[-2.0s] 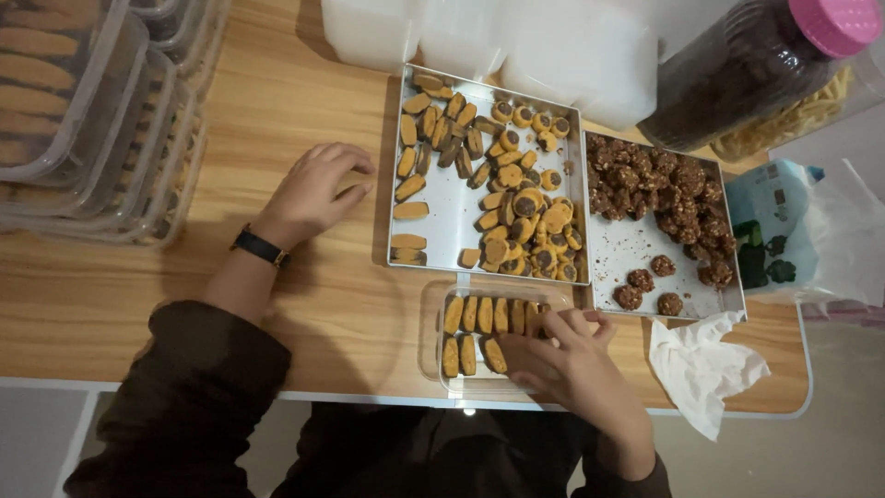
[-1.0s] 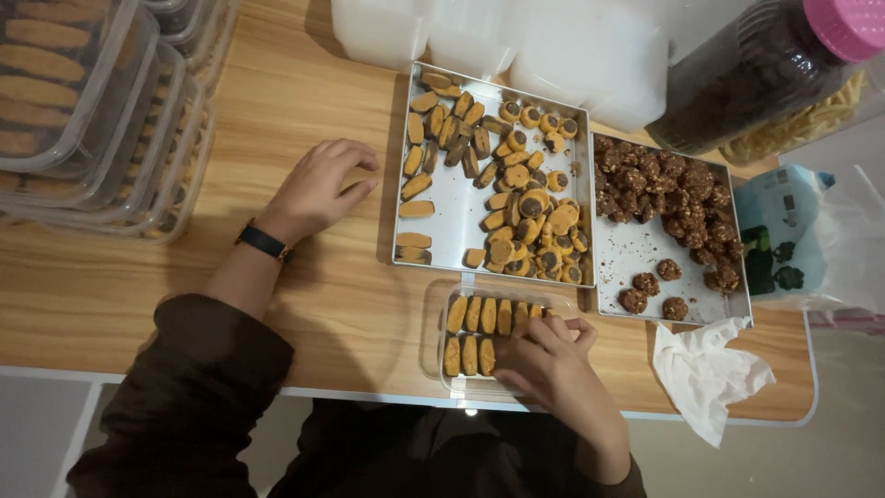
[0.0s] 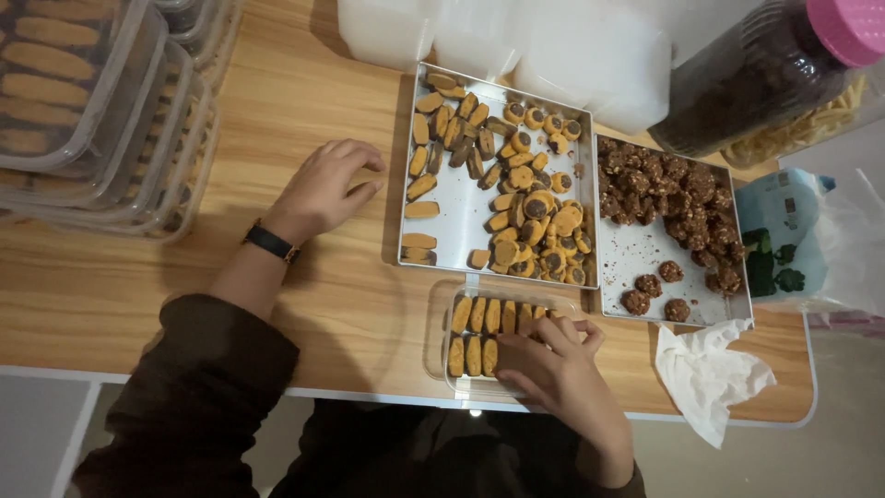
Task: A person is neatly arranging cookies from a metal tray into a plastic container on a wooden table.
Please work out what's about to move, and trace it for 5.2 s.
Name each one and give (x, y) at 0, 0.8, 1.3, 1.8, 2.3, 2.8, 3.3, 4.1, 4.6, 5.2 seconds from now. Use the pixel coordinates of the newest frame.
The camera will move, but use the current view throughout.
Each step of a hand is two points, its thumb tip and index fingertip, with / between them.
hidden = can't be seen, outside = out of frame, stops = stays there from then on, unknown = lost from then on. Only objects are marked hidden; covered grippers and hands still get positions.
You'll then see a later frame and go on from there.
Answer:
oblong chocolate-edged cookie: (422, 209) (422, 209) (422, 209) (422, 209) (425, 213) (430, 216) (451, 209) (471, 215) (515, 365) (509, 358)
right hand: (499, 376)/(498, 339) (495, 374)/(496, 342) (532, 325)/(529, 313) (448, 223)/(448, 206) (434, 228)/(443, 209) (447, 229)/(454, 217) (455, 213)/(464, 206) (476, 219)/(484, 213) (532, 380)/(533, 355) (519, 377)/(520, 361)

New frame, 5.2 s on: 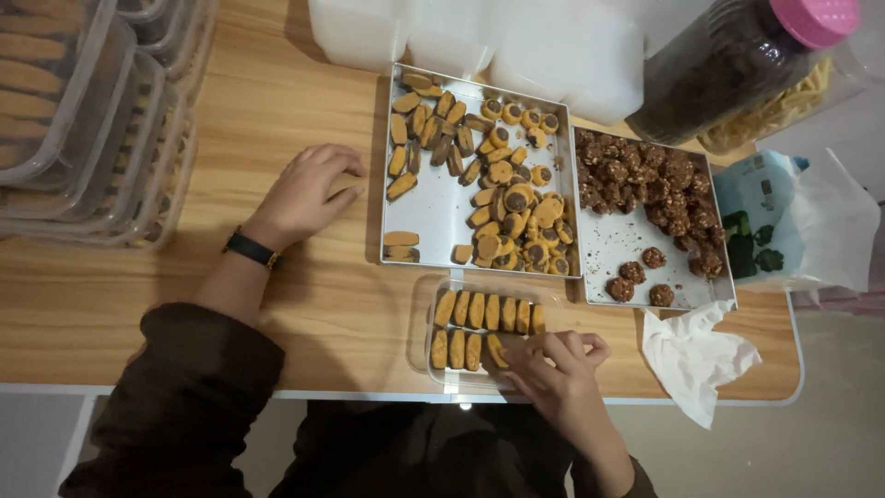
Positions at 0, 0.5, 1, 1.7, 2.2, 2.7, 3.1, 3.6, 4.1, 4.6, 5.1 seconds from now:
oblong chocolate-edged cookie: (401, 238) (401, 238) (401, 238) (401, 238) (401, 238) (401, 238) (401, 238) (401, 238) (401, 238) (401, 238) (464, 294)
left hand: (355, 188)/(362, 176) (358, 188)/(363, 175) (357, 189)/(362, 176) (358, 189)/(363, 175) (358, 188)/(363, 177) (358, 189)/(361, 177) (358, 188)/(363, 175) (358, 186)/(362, 173) (330, 143)/(345, 136) (401, 216)/(405, 208) (399, 225)/(393, 242)
right hand: (508, 370)/(507, 354) (510, 376)/(508, 351) (499, 379)/(496, 344) (494, 380)/(492, 339) (494, 376)/(495, 339) (553, 360)/(557, 344) (530, 409)/(532, 376) (520, 379)/(533, 340) (635, 383)/(650, 354) (618, 359)/(631, 332) (613, 365)/(624, 337)

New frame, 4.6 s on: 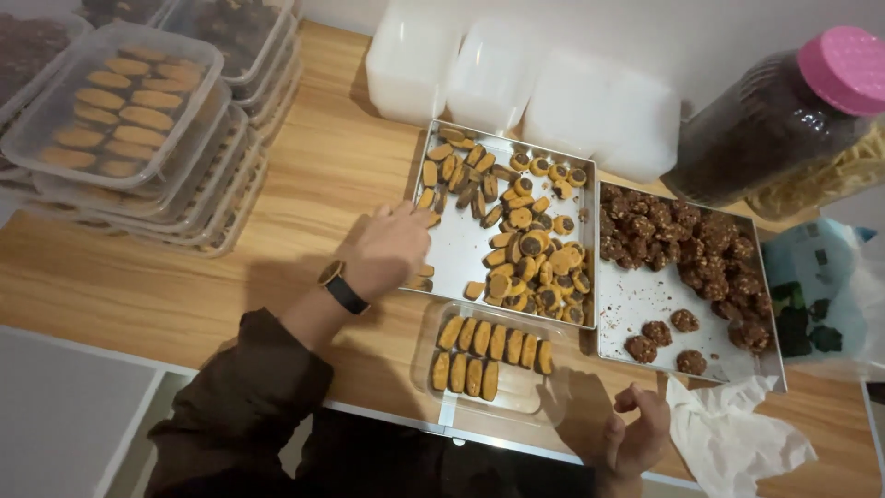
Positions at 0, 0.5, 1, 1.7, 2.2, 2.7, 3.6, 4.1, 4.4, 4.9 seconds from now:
clear plastic container: (492, 365) (492, 365) (492, 365) (492, 365) (492, 365) (492, 365) (490, 367) (487, 368) (474, 365) (481, 368)
oblong chocolate-edged cookie: (423, 270) (466, 323) (521, 393) hidden hidden (517, 401) (517, 401) (517, 401) (499, 411) (494, 407)
left hand: (419, 248)/(425, 242) (415, 255)/(408, 270) (519, 393)/(525, 387) (457, 372)/(457, 367) (525, 392)/(523, 382) (475, 330)/(467, 348) (396, 203)/(396, 181) (398, 209)/(401, 186) (401, 209)/(404, 189) (407, 212)/(411, 193)
right hand: (620, 415)/(636, 389) (613, 421)/(628, 393) (614, 417)/(624, 388) (609, 415)/(616, 381) (610, 415)/(618, 376) (554, 404)/(548, 388) (528, 415)/(551, 418) (557, 416)/(551, 405) (530, 426)/(529, 407) (512, 410)/(514, 413)

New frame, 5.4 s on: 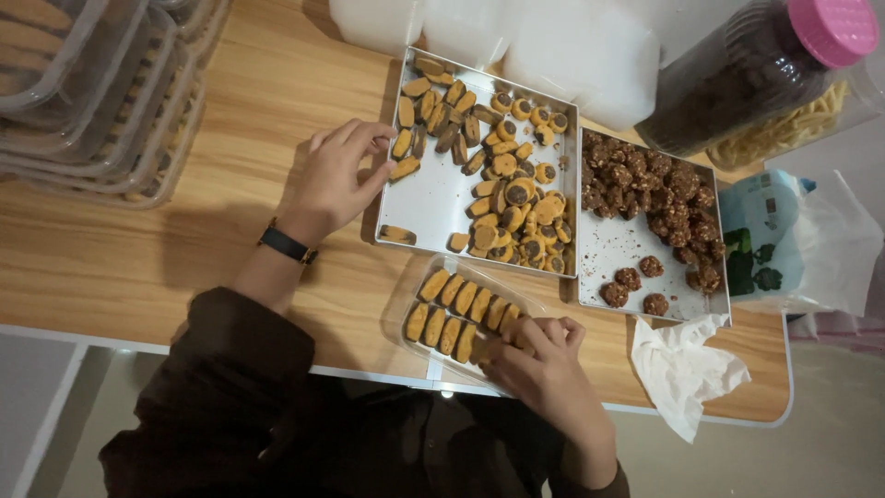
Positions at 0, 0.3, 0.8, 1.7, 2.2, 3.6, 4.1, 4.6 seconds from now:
right hand: (483, 372)/(486, 352) (510, 369)/(512, 352) (490, 371)/(494, 352) (494, 380)/(515, 353) (485, 363)/(490, 337) (498, 356)/(501, 312) (520, 360)/(528, 331) (471, 378)/(472, 346)

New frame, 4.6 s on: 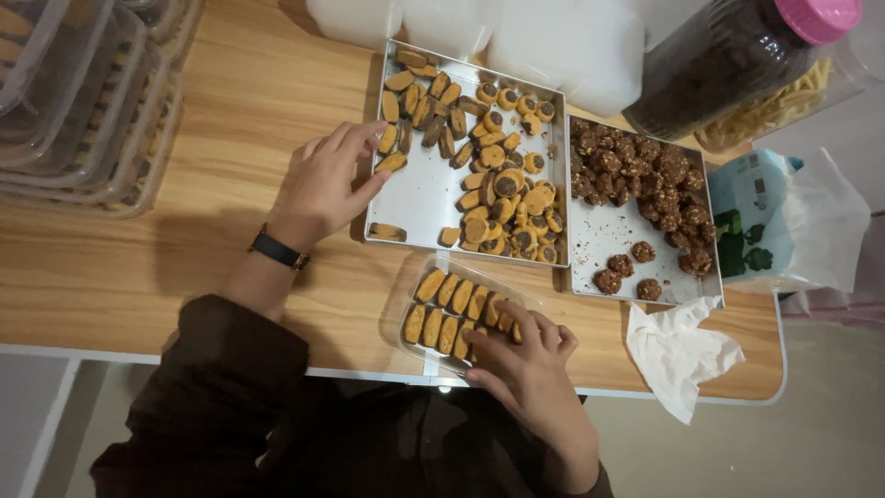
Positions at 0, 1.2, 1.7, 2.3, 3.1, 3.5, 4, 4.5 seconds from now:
oblong chocolate-edged cookie: (391, 163) (391, 163) (391, 163) (391, 163) (391, 163) (391, 163) (391, 163) (399, 180)
left hand: (387, 173)/(385, 129) (389, 172)/(389, 130) (388, 171)/(386, 128) (387, 169)/(381, 128) (326, 123)/(336, 107) (329, 120)/(308, 82) (349, 131)/(325, 91) (349, 129)/(326, 91)
right hand: (468, 374)/(467, 341) (444, 373)/(446, 315) (487, 363)/(495, 326) (499, 349)/(503, 331) (506, 349)/(512, 318) (482, 234)/(468, 209) (416, 189)/(405, 159) (428, 193)/(393, 166)

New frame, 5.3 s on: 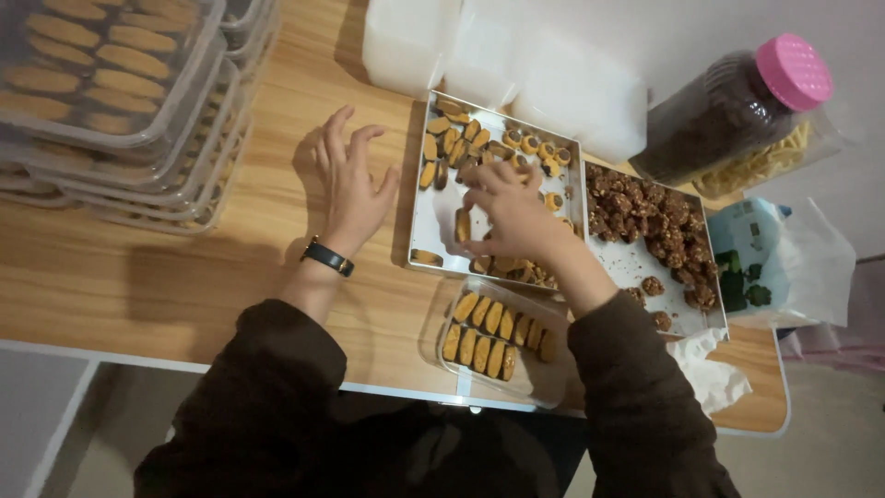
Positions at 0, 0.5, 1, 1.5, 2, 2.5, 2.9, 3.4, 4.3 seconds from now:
oblong chocolate-edged cookie: (463, 225) (546, 372) (523, 374) stops
left hand: (396, 168)/(380, 134) (401, 174)/(393, 146) (398, 174)/(391, 147) (398, 174)/(391, 147) (397, 178)/(392, 148) (411, 171)/(397, 148) (413, 172)/(400, 150) (398, 179)/(392, 149) (399, 176)/(393, 153)
right hand: (460, 253)/(471, 216) (547, 399)/(552, 355) (525, 396)/(538, 358) (525, 389)/(532, 377) (530, 382)/(528, 361) (526, 393)/(531, 369) (520, 391)/(530, 362) (519, 386)/(523, 356) (522, 389)/(531, 346)

